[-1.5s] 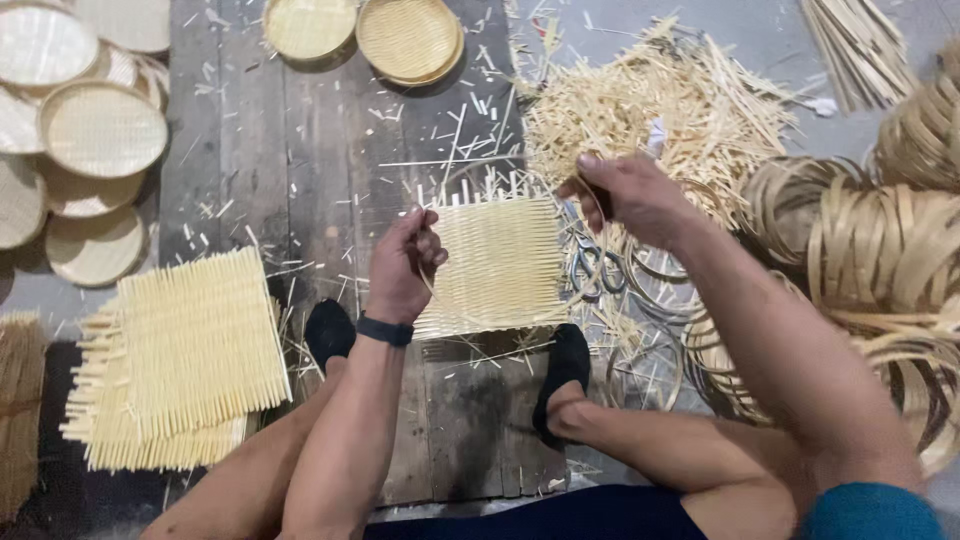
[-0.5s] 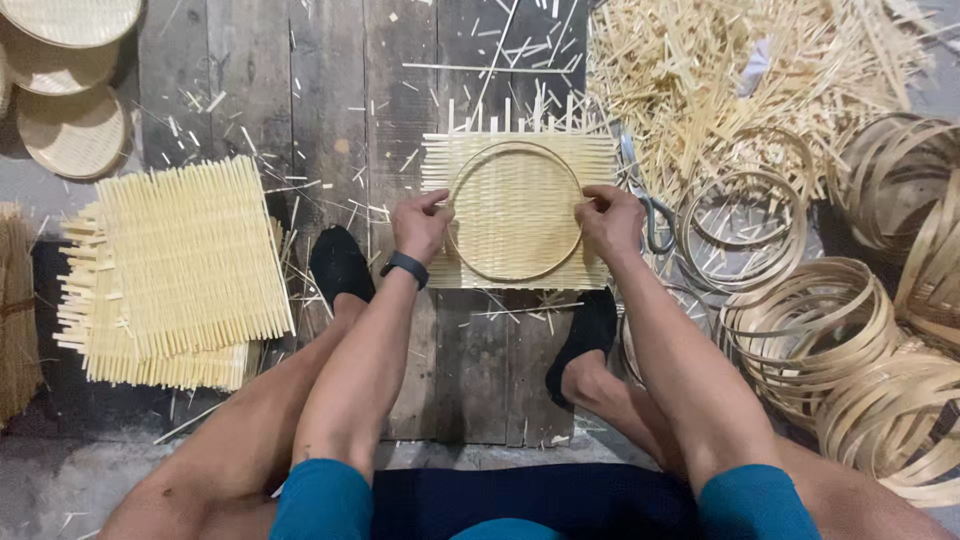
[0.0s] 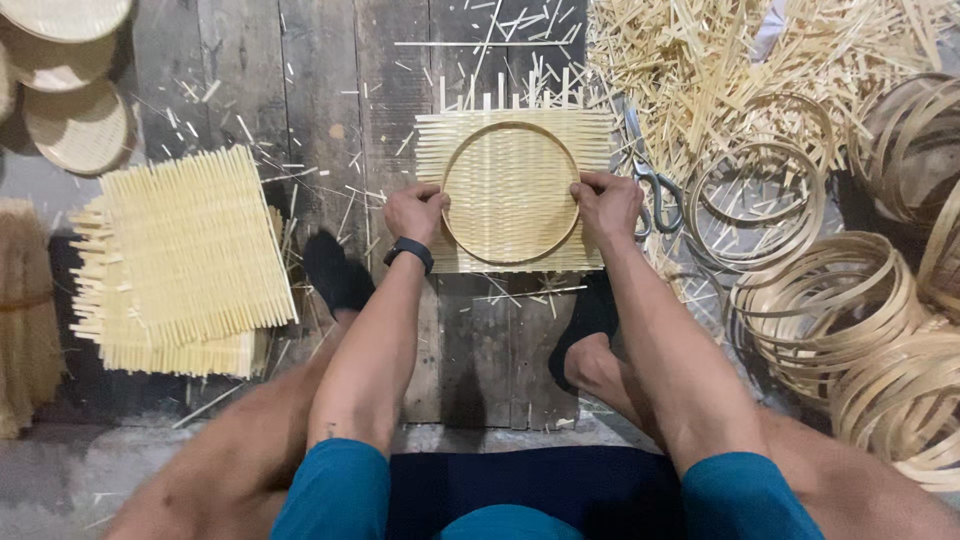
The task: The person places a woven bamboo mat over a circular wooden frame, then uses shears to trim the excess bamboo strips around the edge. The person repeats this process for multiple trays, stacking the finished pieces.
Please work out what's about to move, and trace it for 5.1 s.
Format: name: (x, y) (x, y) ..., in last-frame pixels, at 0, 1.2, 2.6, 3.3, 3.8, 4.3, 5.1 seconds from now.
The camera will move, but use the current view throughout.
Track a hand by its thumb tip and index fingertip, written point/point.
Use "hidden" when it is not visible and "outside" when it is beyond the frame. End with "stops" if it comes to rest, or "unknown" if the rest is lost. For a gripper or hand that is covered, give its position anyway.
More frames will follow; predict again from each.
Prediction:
thin bamboo hoop: (510, 193) (508, 208) (511, 200) (514, 197) (506, 209) (530, 182) (471, 221)
woven bamboo mat: (511, 189) (511, 189) (511, 198) (515, 196) (507, 207) (531, 182) (474, 219)
round wooden mold: hidden hidden hidden hidden hidden (521, 196) (472, 217)
metal shears: (646, 180) (646, 180) (646, 180) (646, 180) (646, 180) (646, 180) (604, 228)
left hand: (443, 197)/(436, 189) (445, 208)/(437, 200) (495, 131)/(490, 144) (462, 161)/(445, 153) (451, 175)/(457, 183) (519, 166)/(512, 130) (501, 234)/(443, 186)
right hand: (577, 187)/(586, 175) (558, 198)/(569, 174) (546, 136)/(544, 153) (482, 122)/(499, 134) (504, 122)/(521, 110) (759, 265)/(764, 263) (596, 254)/(607, 248)

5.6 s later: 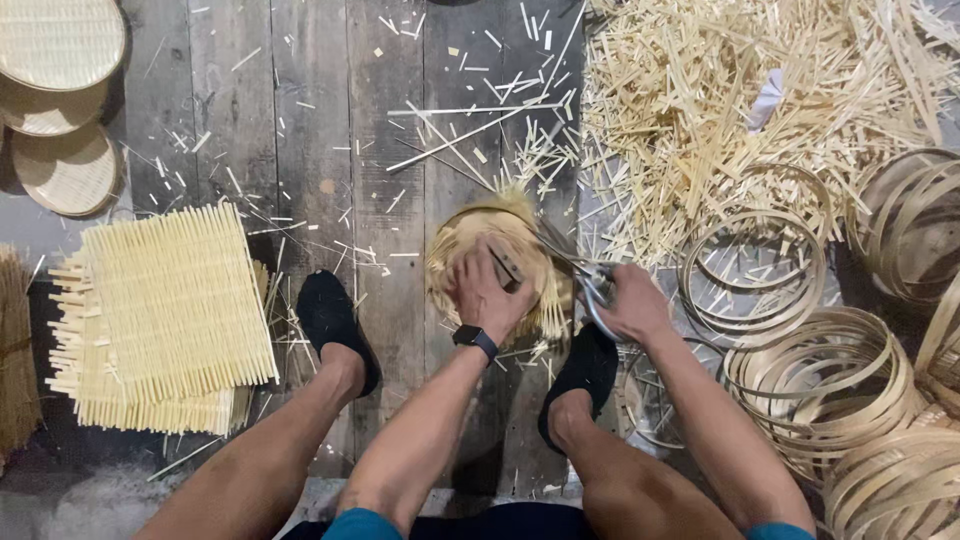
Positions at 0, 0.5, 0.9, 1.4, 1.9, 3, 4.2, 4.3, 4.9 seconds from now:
thin bamboo hoop: (494, 270) (505, 273) (512, 273) (510, 268) (519, 281) (520, 284) (514, 293) stops
woven bamboo mat: (495, 270) (505, 276) (511, 276) (507, 271) (517, 284) (517, 284) (510, 290) stops
round wooden mold: (498, 267) (511, 271) (516, 271) (518, 269) (526, 280) (525, 286) (519, 289) stops
metal shears: (582, 273) (587, 262) (597, 265) (627, 269) (593, 264) (594, 260) (593, 256) (600, 263) (588, 269)
left hand: (530, 278)/(478, 231) (542, 290)/(515, 242) (544, 288)/(473, 240) (532, 298)/(481, 234) (540, 307)/(499, 242) (522, 325)/(529, 247) (525, 308)/(488, 250) stops
right hand: (584, 295)/(609, 276) (596, 283)/(624, 265) (625, 277)/(633, 273) (627, 292)/(653, 281) (615, 280)/(633, 277) (605, 289)/(638, 260) (602, 285)/(637, 255) (607, 289)/(642, 261) (615, 291)/(627, 278)

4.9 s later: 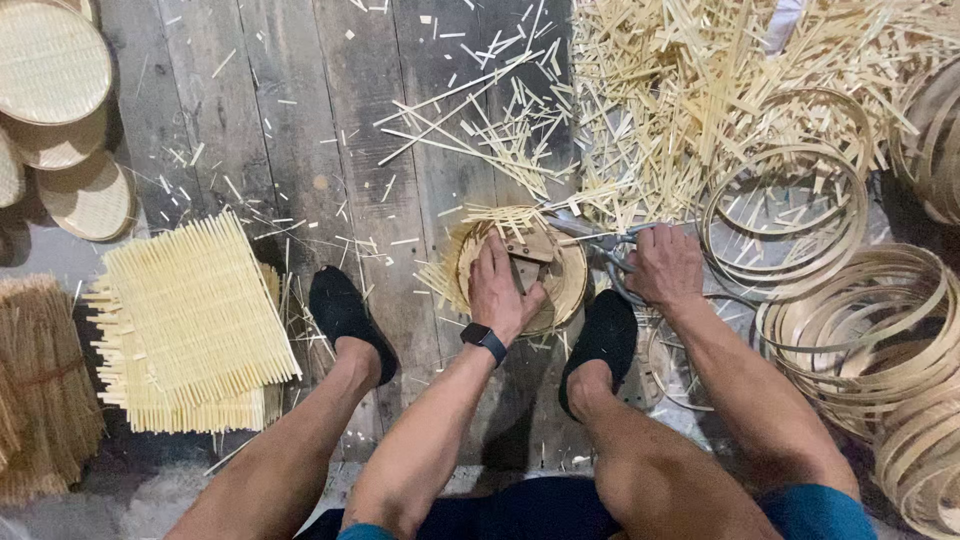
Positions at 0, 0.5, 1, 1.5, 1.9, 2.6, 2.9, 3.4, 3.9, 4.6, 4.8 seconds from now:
metal shears: (607, 240) (604, 236) (598, 239) (604, 242) (601, 239) (601, 247) (617, 255) (615, 242) (625, 247) (588, 230) (625, 234)
left hand: (537, 288)/(489, 232) (533, 293)/(494, 228) (522, 298)/(506, 229) (544, 286)/(496, 232) (549, 291)/(515, 243) (546, 310)/(533, 251) (549, 299)/(501, 242) (542, 310)/(512, 232) (529, 318)/(532, 241) (548, 310)/(533, 240) (540, 304)/(532, 248)
right hand: (636, 262)/(647, 247) (614, 269)/(651, 234) (623, 257)/(639, 236) (626, 252)/(641, 237) (608, 265)/(644, 227) (622, 270)/(638, 241) (627, 269)/(641, 237) (631, 250)/(649, 230) (638, 252)/(652, 231) (620, 234)/(628, 226) (649, 227)/(648, 230)

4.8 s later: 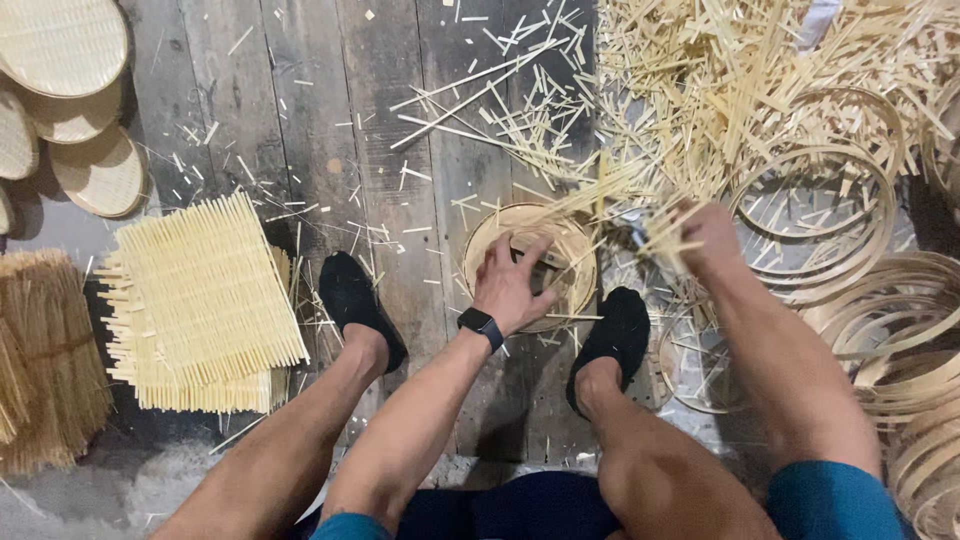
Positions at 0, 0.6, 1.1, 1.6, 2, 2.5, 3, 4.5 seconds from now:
thin bamboo hoop: (530, 268) (542, 276) (548, 292) (539, 293) (506, 299) (465, 293) (457, 304) (403, 270)
woven bamboo mat: (530, 268) (542, 276) (548, 292) (539, 293) (506, 299) (465, 293) (457, 304) (403, 270)
round wooden mold: (534, 268) (539, 277) (546, 294) (545, 293) (539, 285) (516, 250) (511, 255) (547, 278)
metal shears: (641, 228) (659, 220) (647, 223) stops
left hand: (552, 297)/(545, 239) (506, 226)/(487, 204) (525, 238)/(520, 229) (526, 238)/(521, 231) (485, 272)/(482, 266) (482, 290)/(492, 287) (497, 301)/(500, 296) (377, 260)/(396, 256)
right hand: (666, 221)/(665, 224) (655, 243)/(684, 222) (595, 257)/(603, 255) (597, 257)/(606, 253) (597, 286)/(600, 286) (579, 294)/(572, 296) (554, 299)/(556, 309) (580, 304)/(582, 250)

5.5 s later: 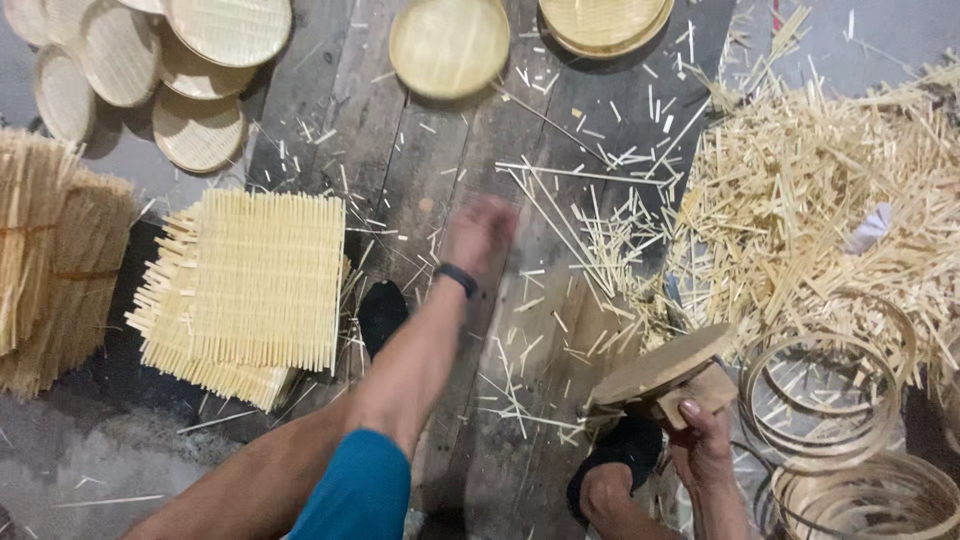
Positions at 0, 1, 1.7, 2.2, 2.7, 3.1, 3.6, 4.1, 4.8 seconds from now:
round wooden mold: (669, 374) (548, 316) (550, 313) (550, 313) (550, 313) (550, 313) hidden hidden hidden
woven bamboo mat: (267, 280) (250, 265) (332, 242) (308, 241) (438, 203) (429, 175) (564, 314) (551, 310) (595, 329)
woven bamboo mat: hidden hidden hidden hidden hidden (546, 192) (531, 170) stops
thin bamboo hoop: hidden hidden hidden hidden hidden hidden hidden (862, 394) (937, 488)
left hand: (497, 204)/(500, 207) (307, 285)/(269, 259) (325, 292)/(297, 282) (248, 253)/(240, 263) (361, 231)/(316, 214) (364, 248)/(372, 229) (502, 308)/(496, 291) (502, 313)/(474, 282) (604, 340)/(601, 313)
right hand: (689, 408)/(691, 370) (600, 365)/(588, 367) (619, 363)/(607, 364) (623, 361)/(611, 361) (680, 334)/(655, 323) (691, 337)/(659, 323) (629, 338)/(635, 327) (775, 377)/(803, 379) outside

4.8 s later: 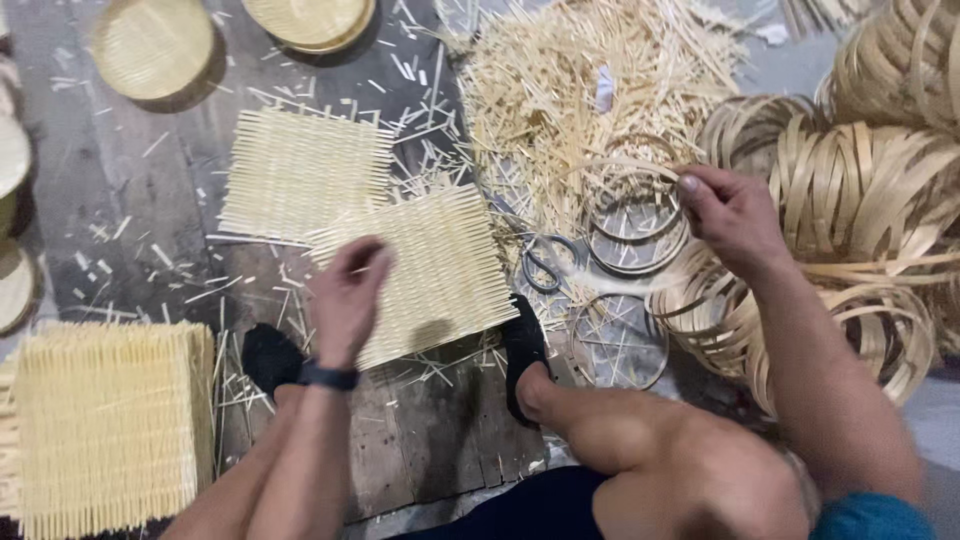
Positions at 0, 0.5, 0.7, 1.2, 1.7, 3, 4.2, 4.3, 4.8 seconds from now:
woven bamboo mat: (420, 274) (420, 274) (420, 274) (420, 274) (420, 274) (420, 274) (395, 259) (396, 258) (409, 273)
thin bamboo hoop: (630, 225) (473, 233) (464, 294) (409, 288) (405, 279) (410, 279) (398, 264) (398, 263) (412, 275)
left hand: (387, 257)/(379, 241) (356, 258)/(379, 272) (358, 258)/(377, 281) (300, 262)/(315, 287) (343, 297)/(339, 294) (350, 303)/(340, 296) (373, 215)/(374, 217) (373, 214)/(375, 218) (381, 220)/(375, 239)
right hand: (683, 184)/(668, 182) (573, 159)/(541, 189) (527, 196)/(508, 222) (477, 227)/(461, 239) (460, 251)/(460, 236) (465, 256)/(469, 247) (386, 214)/(380, 201) (386, 209)/(384, 207) (413, 209)/(414, 227)

